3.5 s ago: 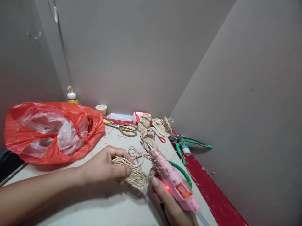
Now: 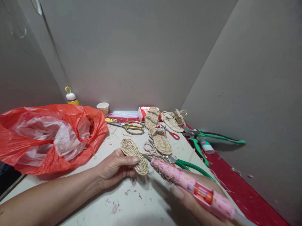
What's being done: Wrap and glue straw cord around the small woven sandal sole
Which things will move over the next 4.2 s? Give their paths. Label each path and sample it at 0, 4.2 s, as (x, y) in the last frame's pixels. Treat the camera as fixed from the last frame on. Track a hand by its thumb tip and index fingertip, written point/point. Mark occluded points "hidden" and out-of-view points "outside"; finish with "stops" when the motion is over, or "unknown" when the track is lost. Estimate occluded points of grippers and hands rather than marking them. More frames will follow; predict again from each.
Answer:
pink hot glue gun: (191, 185) (147, 208)
small woven straw sandal sole: (135, 156) (115, 143)
left hand: (140, 162)/(141, 162) (125, 153)/(125, 149)
right hand: (168, 182)/(157, 175) (183, 188)/(174, 174)

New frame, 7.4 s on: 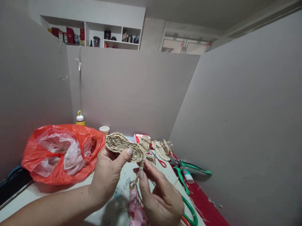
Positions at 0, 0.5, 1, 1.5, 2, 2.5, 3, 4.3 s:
small woven straw sandal sole: (125, 148) (130, 146) (143, 148) (144, 166) (133, 178) (129, 181) (126, 181) (126, 179)
loose straw cord: (137, 180) (135, 175) (149, 200) (157, 203) (151, 194) (145, 190) (144, 186) (141, 186)
left hand: (132, 148)/(130, 147) (139, 145)/(138, 145) (158, 147)/(160, 144) (134, 146)/(135, 145) (142, 164)/(137, 163) (140, 166)/(135, 165) (138, 165)/(134, 163) (136, 163)/(131, 160)
right hand: (141, 176)/(147, 161) (142, 167)/(149, 153) (159, 154)/(163, 147) (157, 157)/(153, 148) (145, 166)/(143, 152) (143, 169)/(142, 162) (147, 165)/(142, 162) (145, 173)/(143, 165)

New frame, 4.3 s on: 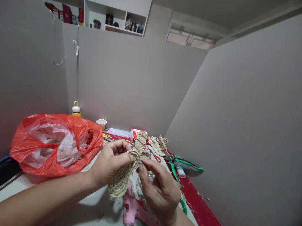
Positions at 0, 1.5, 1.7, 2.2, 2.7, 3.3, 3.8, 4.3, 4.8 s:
small woven straw sandal sole: (124, 175) (129, 170) (130, 170) (129, 169) (135, 167) (139, 165) (135, 167) stops
loose straw cord: (139, 182) (139, 196) (140, 197) (140, 198) (145, 198) (150, 201) (146, 198) (145, 198) (144, 196)
left hand: (135, 158)/(130, 155) (127, 147)/(130, 153) (121, 135)/(125, 128) (125, 141)/(124, 144) (128, 139)/(125, 141) (132, 150)/(126, 149) (131, 150)/(127, 149) (130, 150)/(126, 150) (130, 151)/(126, 147)
right hand: (143, 168)/(142, 161) (136, 166)/(135, 153) (136, 164)/(136, 151) (135, 165)/(135, 152) (140, 159)/(142, 148) (145, 157)/(148, 145) (139, 160)/(141, 148) stops

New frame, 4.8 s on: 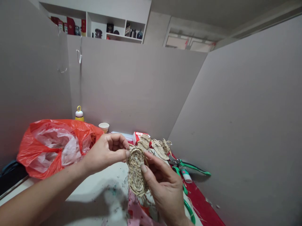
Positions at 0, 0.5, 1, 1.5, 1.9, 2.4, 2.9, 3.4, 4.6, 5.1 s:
small woven straw sandal sole: (137, 171) (136, 171) (136, 171) (136, 171) (133, 173) (133, 175) (132, 174) (130, 174) hidden hidden
loose straw cord: (147, 202) (146, 201) (145, 201) (146, 202) (144, 200) hidden hidden hidden (135, 199) (138, 184)
left hand: (132, 154)/(128, 151) (132, 158)/(128, 155) (133, 161)/(128, 155) (134, 158)/(129, 155) (135, 154)/(130, 153) (139, 165)/(134, 156) (140, 161)/(135, 157) (138, 157)/(134, 156) unknown
right hand: (142, 165)/(144, 153) (142, 167)/(144, 154) (142, 167)/(144, 154) (141, 167)/(144, 154) (140, 168)/(142, 155) (137, 170)/(140, 155) (137, 170)/(139, 154) (137, 171)/(135, 152) (145, 203)/(147, 211) outside/(134, 206)

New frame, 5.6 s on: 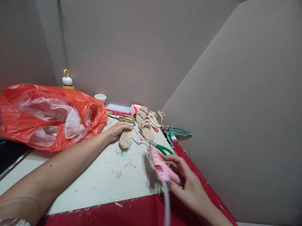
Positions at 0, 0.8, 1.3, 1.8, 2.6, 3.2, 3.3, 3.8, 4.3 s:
pink hot glue gun: (160, 166) (162, 145) (161, 146) (163, 144) (164, 144) (164, 143) (164, 144) (163, 144) hidden
small woven straw sandal sole: hidden (129, 135) (132, 138) (136, 138) (135, 137) (136, 136) stops
right hand: (167, 176)/(164, 160) (155, 143)/(153, 154) (155, 142)/(154, 157) (157, 140)/(155, 153) (157, 140)/(159, 156) stops

